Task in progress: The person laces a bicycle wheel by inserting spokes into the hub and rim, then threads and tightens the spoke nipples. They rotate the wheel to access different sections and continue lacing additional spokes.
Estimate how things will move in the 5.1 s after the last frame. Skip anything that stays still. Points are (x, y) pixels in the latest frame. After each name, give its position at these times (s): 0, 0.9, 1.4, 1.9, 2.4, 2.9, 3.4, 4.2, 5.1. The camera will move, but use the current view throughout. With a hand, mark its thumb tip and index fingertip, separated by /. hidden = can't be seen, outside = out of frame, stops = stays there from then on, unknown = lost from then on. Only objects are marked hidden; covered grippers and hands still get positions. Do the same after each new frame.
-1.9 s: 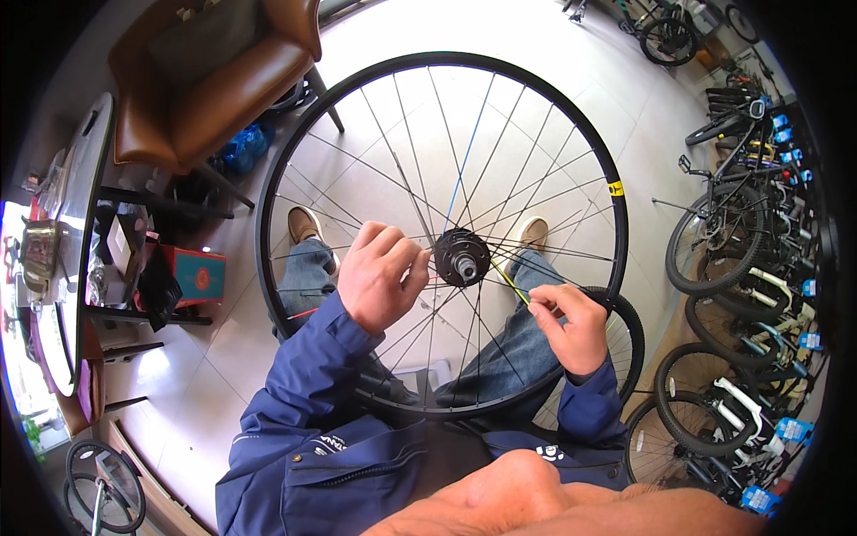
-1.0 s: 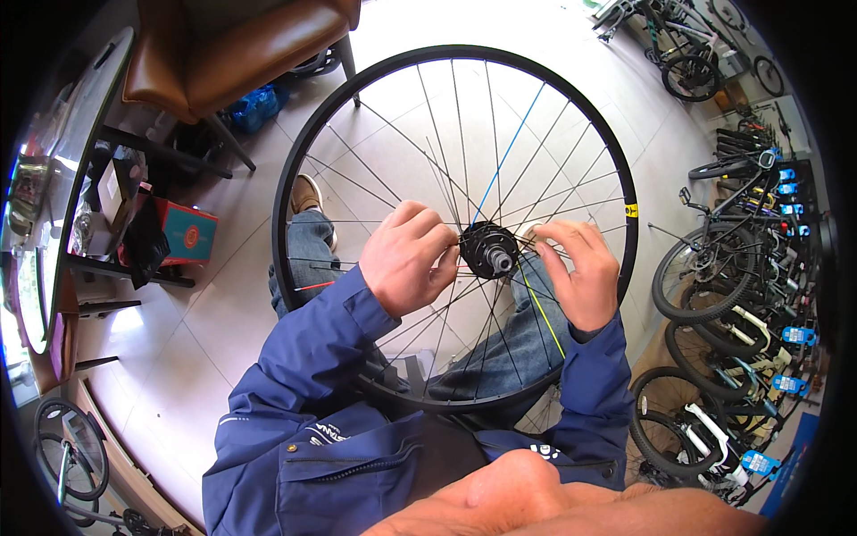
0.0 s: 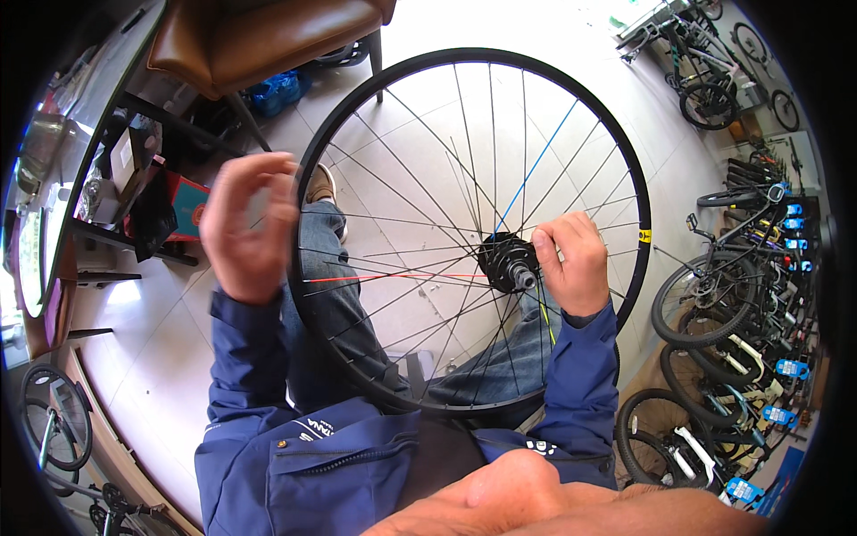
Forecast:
black spoked bicycle wheel with yellow sticker: (482, 241) (475, 249) (475, 256) (470, 264) (468, 262) (468, 264) (471, 263) (472, 262) (479, 259)
left hand: (278, 182)/(282, 162) (438, 193)/(452, 183) (427, 192)/(437, 191) (422, 215)/(427, 216) (435, 238)/(442, 231) (441, 237)/(441, 228) (426, 276)/(440, 274) (428, 296)/(435, 298) (351, 307)/(364, 307)
right hand: (538, 232)/(543, 234) (540, 226)/(548, 234) (532, 228)/(537, 235) (523, 238)/(530, 246) (522, 238)/(530, 246) (521, 237)/(529, 244) (520, 238)/(527, 244) (519, 237)/(526, 243) (523, 226)/(528, 232)

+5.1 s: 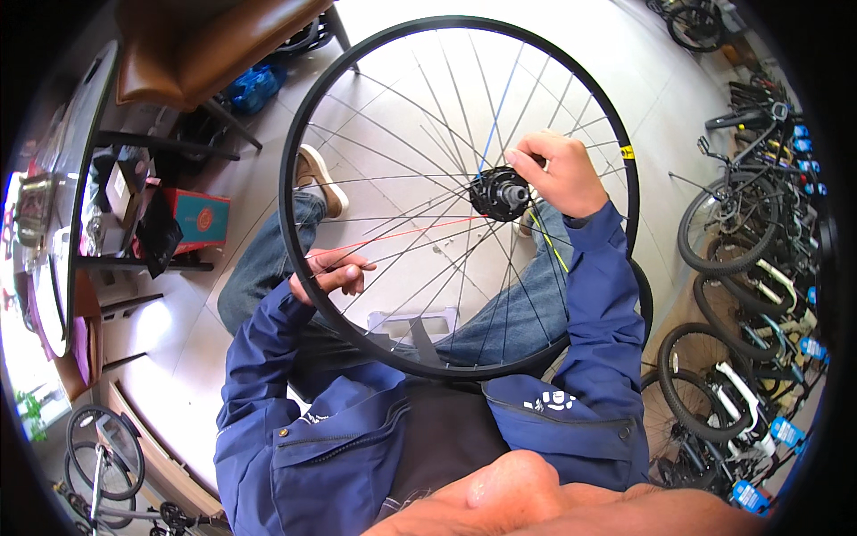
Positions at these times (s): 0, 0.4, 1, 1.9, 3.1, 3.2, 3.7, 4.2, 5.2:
black spoked bicycle wheel with yellow sticker: (473, 196) (476, 195) (469, 199) (464, 211) (471, 205) (471, 204) (471, 203) (474, 198) (471, 205)
left hand: (355, 270)/(370, 268) (346, 286)/(367, 282) (356, 298)/(369, 306) (407, 300)/(412, 298) (422, 267)/(434, 257) (428, 256)/(438, 247) (420, 234)/(432, 229) (413, 260)/(427, 252) (456, 230)/(457, 236)
right hand: (511, 153)/(519, 159) (506, 154)/(519, 163) (503, 156)/(514, 164) (497, 164)/(510, 168) (485, 168)/(503, 172) (486, 168)/(504, 172) (493, 165)/(509, 170) (500, 161)/(513, 167) (489, 167)/(500, 171)

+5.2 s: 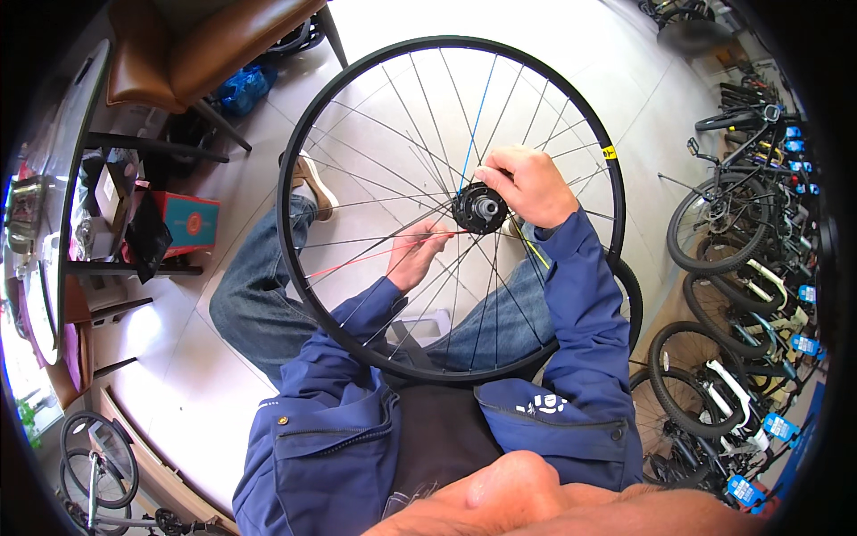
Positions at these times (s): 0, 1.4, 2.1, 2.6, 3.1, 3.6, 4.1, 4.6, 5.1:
left hand: (446, 234)/(447, 240) (272, 202)/(287, 194) (263, 187)/(241, 157) (477, 200)/(495, 195) (481, 202)/(493, 197) (188, 225)/(195, 208) (259, 208)/(271, 192) (393, 243)/(403, 224) (378, 221)/(375, 204)
right hand: (479, 172)/(490, 175) (494, 237)/(512, 228) (489, 237)/(500, 231) (485, 238)/(494, 233) (489, 240)/(496, 235) (487, 245)/(502, 235) (516, 237)/(537, 198) (539, 238)/(560, 206) (536, 235)/(556, 203)

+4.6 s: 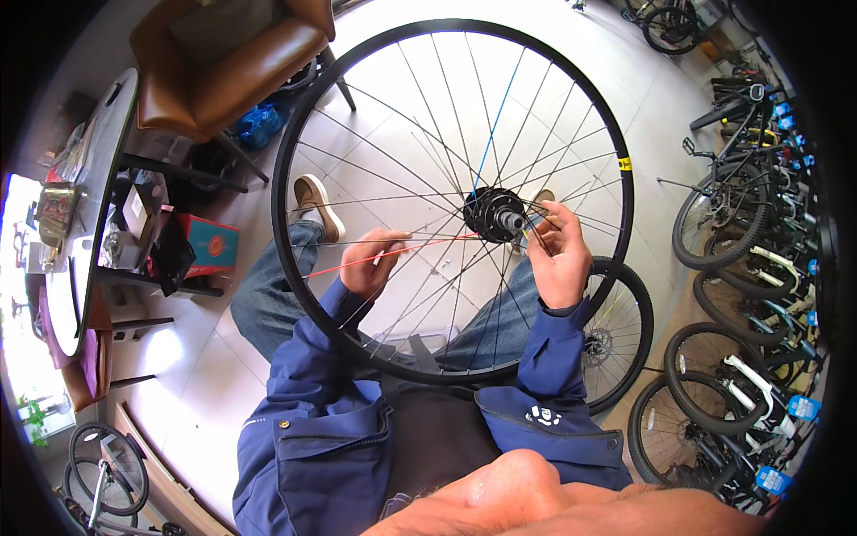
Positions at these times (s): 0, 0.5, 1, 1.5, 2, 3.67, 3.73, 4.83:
black spoked bicycle wheel with yellow sticker: (466, 206) (463, 208) (456, 217) (455, 219) (443, 227) (446, 222) (446, 221) (442, 238)
left hand: (398, 255)/(406, 236) (385, 237)/(382, 221) (424, 252)/(429, 245) (433, 251)/(440, 244) (427, 250)/(431, 243) (426, 194)/(423, 184) (428, 196)/(424, 186) (274, 256)/(261, 253)
right hand: (530, 237)/(545, 205) (527, 236)/(542, 203) (507, 236)/(519, 203) (510, 228)/(514, 187) (494, 235)/(504, 194) (553, 213)/(536, 210) (560, 220)/(542, 215) (580, 196)/(575, 211)

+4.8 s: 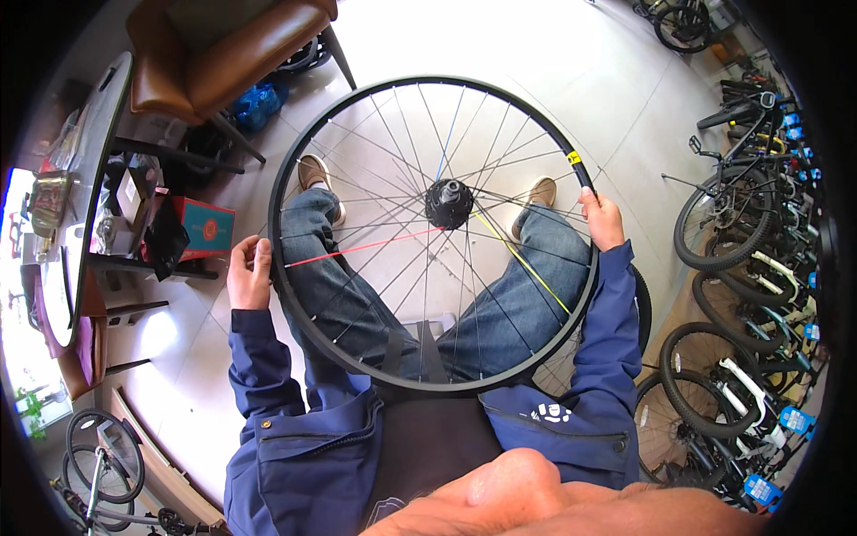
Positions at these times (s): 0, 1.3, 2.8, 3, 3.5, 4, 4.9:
black spoked bicycle wheel with yellow sticker: (439, 224) (410, 193) stops
loose black spoke: hidden hidden hidden (580, 303) (577, 299) (556, 291) (513, 326)
left hand: (266, 240)/(254, 237) (481, 312)/(482, 298) (482, 289)/(490, 282) (476, 281)/(487, 274) (474, 281)/(485, 276) (470, 285)/(479, 275) (478, 289)/(482, 287)
right hand: (583, 187)/(578, 202) (477, 255)/(480, 246) (598, 282)/(578, 294) (682, 302)/(662, 317) unknown

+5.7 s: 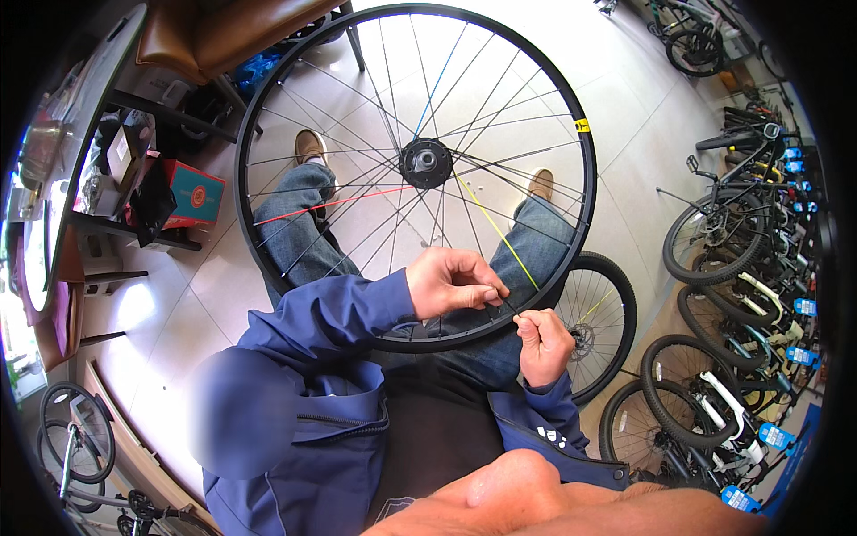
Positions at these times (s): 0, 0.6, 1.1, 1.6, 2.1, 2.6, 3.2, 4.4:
black spoked bicycle wheel with yellow sticker: (420, 172) (421, 171) (427, 178) (434, 190) (458, 144) (447, 156) (446, 158) (448, 169)
loose black spoke: (521, 320) (591, 275) (590, 259) hidden hidden hidden hidden hidden
left hand: (490, 298)/(498, 292) (435, 208)/(442, 197) (427, 235)/(433, 223) (366, 254)/(363, 250) (371, 187)/(365, 186) (366, 191)/(365, 182) (469, 257)/(495, 249) (485, 267)/(501, 261)
right hand: (517, 315)/(523, 316) (567, 262)/(573, 262) (564, 258)/(571, 250) (570, 269)/(570, 260) (571, 268)/(573, 262) (569, 257)/(568, 251) (571, 265)/(570, 257) (576, 268)/(573, 261)

